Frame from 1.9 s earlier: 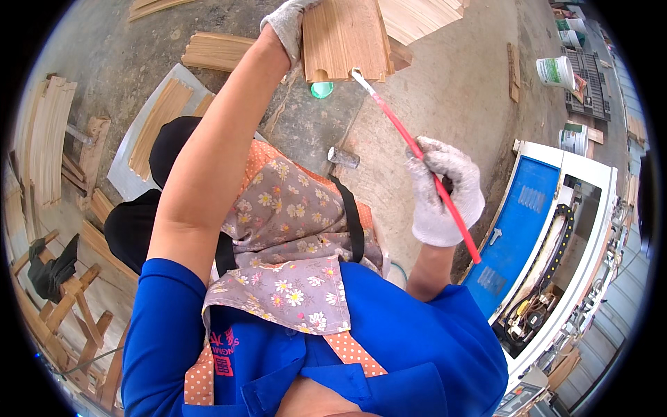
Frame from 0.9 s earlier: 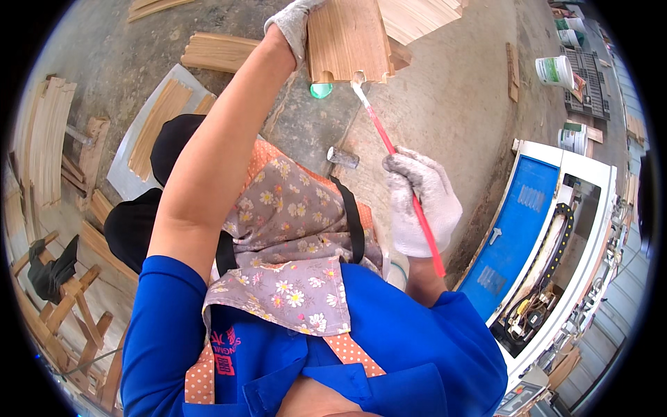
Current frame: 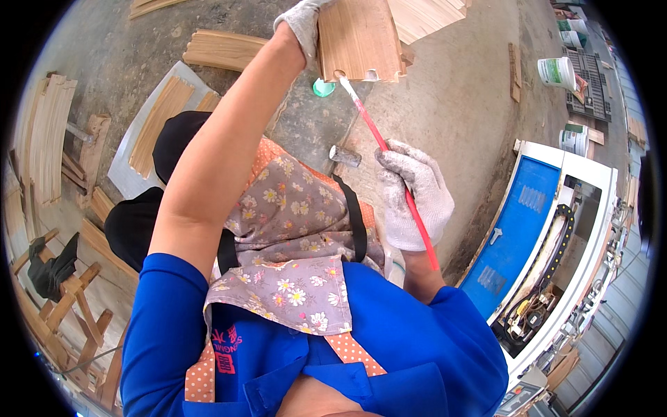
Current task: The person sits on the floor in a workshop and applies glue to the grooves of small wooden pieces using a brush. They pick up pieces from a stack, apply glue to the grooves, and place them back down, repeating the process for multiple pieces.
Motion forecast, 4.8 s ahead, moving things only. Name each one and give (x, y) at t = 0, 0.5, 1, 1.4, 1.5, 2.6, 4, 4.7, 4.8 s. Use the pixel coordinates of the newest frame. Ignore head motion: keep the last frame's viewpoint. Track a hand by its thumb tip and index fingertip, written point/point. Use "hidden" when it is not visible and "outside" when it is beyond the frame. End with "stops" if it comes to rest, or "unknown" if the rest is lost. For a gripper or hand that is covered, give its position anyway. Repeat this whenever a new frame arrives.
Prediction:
red-handled glue brush: (390, 156) (415, 166) (453, 100) (390, 34) (428, 42) (347, 99) (423, 140) (431, 139) (451, 138)
notched wooden board: (357, 39) (356, 37) (352, 35) (337, 16) (340, 17) (333, 27) (352, 22) stops
notched wooden board: hidden hidden hidden (327, 58) (347, 59) (337, 64) (355, 59) stops
left hand: outside/(358, 2) outside/(357, 5) outside outside outside outside/(335, 4) outside/(357, 1) stops
right hand: (382, 176)/(384, 160) (416, 171)/(412, 158) (387, 111)/(417, 81) (360, 28)/(382, 5) (399, 23)/(416, 7) (347, 92)/(343, 95) (423, 147)/(425, 137) (435, 159)/(438, 145) (457, 160)/(459, 144)

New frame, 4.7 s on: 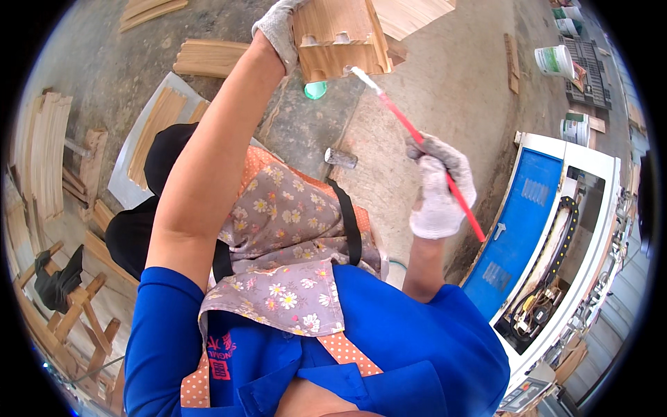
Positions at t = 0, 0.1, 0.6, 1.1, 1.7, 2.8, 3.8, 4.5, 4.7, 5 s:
red-handled glue brush: (420, 141) (442, 138) (424, 145) (440, 146) (368, 160) (409, 153) (354, 96) (350, 97) (348, 98) (343, 99)
notched wooden board: (332, 21) (334, 21) (332, 20) (335, 20) (337, 20) (336, 19) (328, 23) outside outside outside
notched wooden board: (339, 59) (340, 59) (339, 59) (341, 57) (345, 59) (344, 58) (336, 62) (346, 88) (352, 106) outside
left hand: outside outside outside outside outside outside outside/(328, 1) (335, 21)/(334, 21) (360, 48)/(355, 31) (345, 44)/(322, 5)
right hand: (425, 161)/(428, 146) (449, 161)/(451, 145) (422, 154)/(425, 145) (440, 166)/(443, 158) (365, 168)/(364, 159) (407, 166)/(405, 156) (349, 88)/(349, 90) (399, 85)/(396, 95) outside outside

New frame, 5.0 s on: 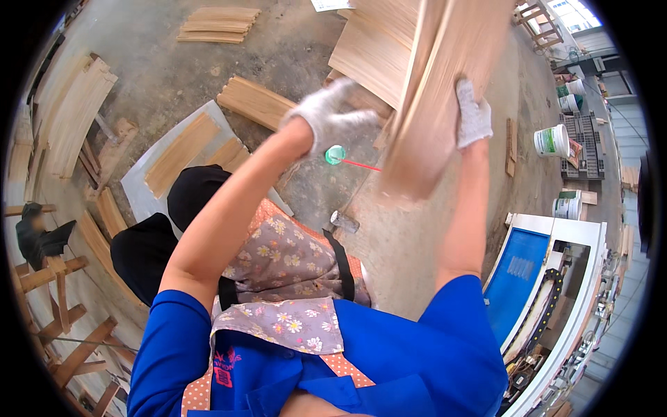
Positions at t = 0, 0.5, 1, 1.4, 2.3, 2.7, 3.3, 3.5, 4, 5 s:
red-handled glue brush: (364, 166) hidden hidden hidden (363, 168) (367, 175) (435, 209) (436, 218) (436, 225) (421, 240)
notched wooden board: (459, 73) (361, 183) (340, 97) (342, 110) (330, 131) (342, 131) (357, 124) (366, 125) (375, 129) (378, 128)
notched wooden board: (419, 73) (364, 133) (379, 116) (376, 112) (373, 130) (384, 131) (396, 126) (403, 127) (410, 129) (411, 128)
left hand: (374, 122)/(362, 85) (282, 204)/(311, 158) (341, 98)/(338, 98) (349, 90)/(344, 94) (343, 82)/(346, 93) (353, 81)/(358, 94) (361, 80)/(361, 86) (368, 82)/(366, 86) (377, 86)/(373, 87) (379, 84)/(379, 87)
right hand: (453, 80)/(455, 78) (444, 175)/(434, 135) (405, 103)/(393, 103) (387, 113)/(369, 116) (359, 157)/(357, 162) (376, 175)/(370, 172) (459, 227)/(450, 226) (469, 239)/(456, 232) (458, 242)/(446, 232) (442, 265)/(436, 250)

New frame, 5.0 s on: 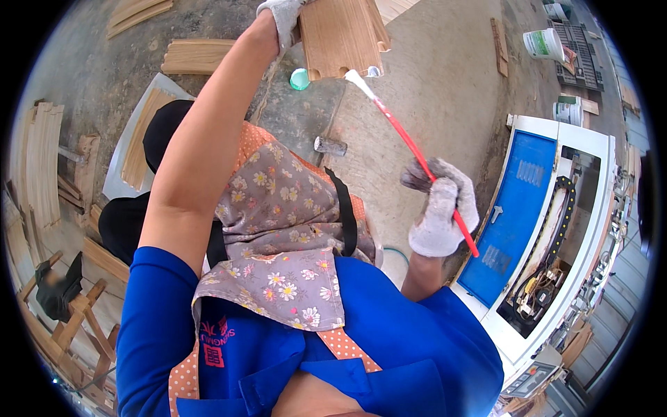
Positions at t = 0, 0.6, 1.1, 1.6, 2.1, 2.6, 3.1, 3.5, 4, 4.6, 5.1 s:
red-handled glue brush: (417, 154) (376, 158) (405, 159) (375, 158) (396, 161) (384, 159) (417, 64) (394, 32) (440, 99) (326, 87) (332, 95)
notched wooden board: (339, 36) (340, 37) (344, 36) (346, 36) (345, 36) (345, 36) (342, 32) (339, 22) (340, 13) stops
notched wooden board: (379, 28) (381, 29) (385, 28) (386, 28) (385, 28) (384, 27) (381, 26) (369, 33) (353, 42) stops
right hand: (447, 183)/(437, 165) (379, 186)/(380, 170) (406, 189)/(406, 175) (380, 180)/(380, 168) (414, 189)/(408, 175) (397, 177)/(395, 163) (376, 98)/(393, 69) (359, 58)/(370, 32) (442, 89)/(434, 83) (322, 82)/(321, 83) (340, 94)/(336, 94)

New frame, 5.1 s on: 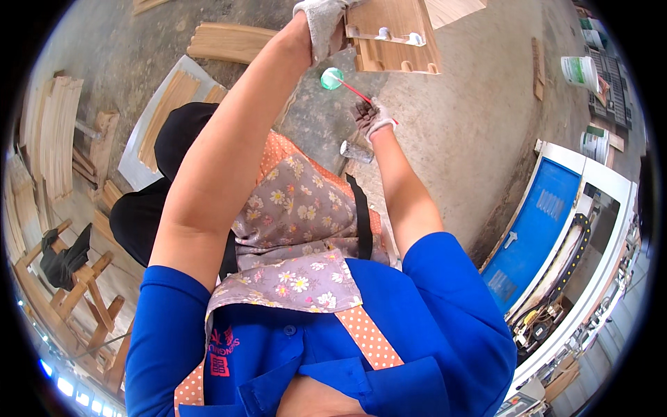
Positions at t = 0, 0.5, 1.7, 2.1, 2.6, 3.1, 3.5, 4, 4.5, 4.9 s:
red-handled glue brush: (364, 98) (431, 143) (493, 188) (513, 230) (463, 192) (469, 194) (480, 216) (465, 198) (479, 212) (523, 232)
right hand: (372, 98)/(367, 97) (448, 157)/(440, 148) (457, 166)/(462, 155) (475, 185)/(479, 169) (431, 173)/(433, 160) (435, 170)/(437, 158) (439, 181)/(444, 173) (428, 173)/(431, 162) (444, 169)/(445, 156) (481, 176)/(478, 163)

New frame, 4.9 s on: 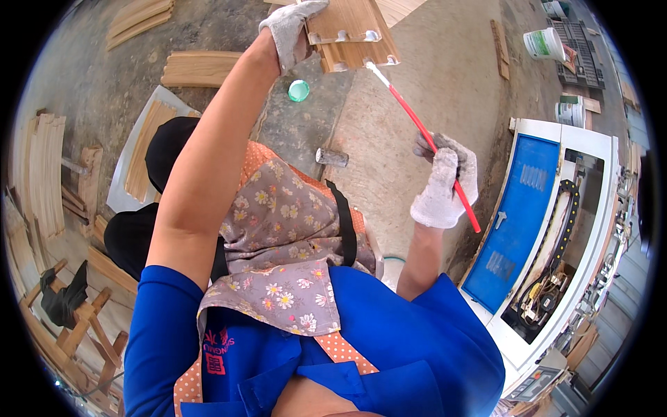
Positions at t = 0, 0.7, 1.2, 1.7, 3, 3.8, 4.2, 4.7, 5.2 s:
red-handled glue brush: (428, 138) (449, 136) (464, 135) (339, 98) hidden (287, 110) (287, 110) hidden hidden
notched wooden board: (343, 19) (340, 19) (340, 17) (326, 24) outside (71, 236) (70, 315) (68, 304) (77, 283)
notched wooden board: (355, 53) (353, 55) (353, 53) (341, 58) outside outside (193, 29) (200, 36) (190, 46)
left hand: (323, 2)/(325, 5) (322, 3)/(323, 6) (321, 2)/(326, 5) (310, 2)/(324, 8) (288, 56)/(277, 34) (29, 257)/(26, 236) (68, 282)/(66, 276) (66, 276)/(63, 266) (63, 261)/(62, 270)
right hand: (445, 152)/(441, 141) (454, 142)/(450, 132) (482, 152)/(471, 142) (350, 90)/(341, 95) outside (172, 28)/(185, 7) (196, 70)/(202, 55) (200, 75)/(211, 64) (192, 88)/(204, 73)

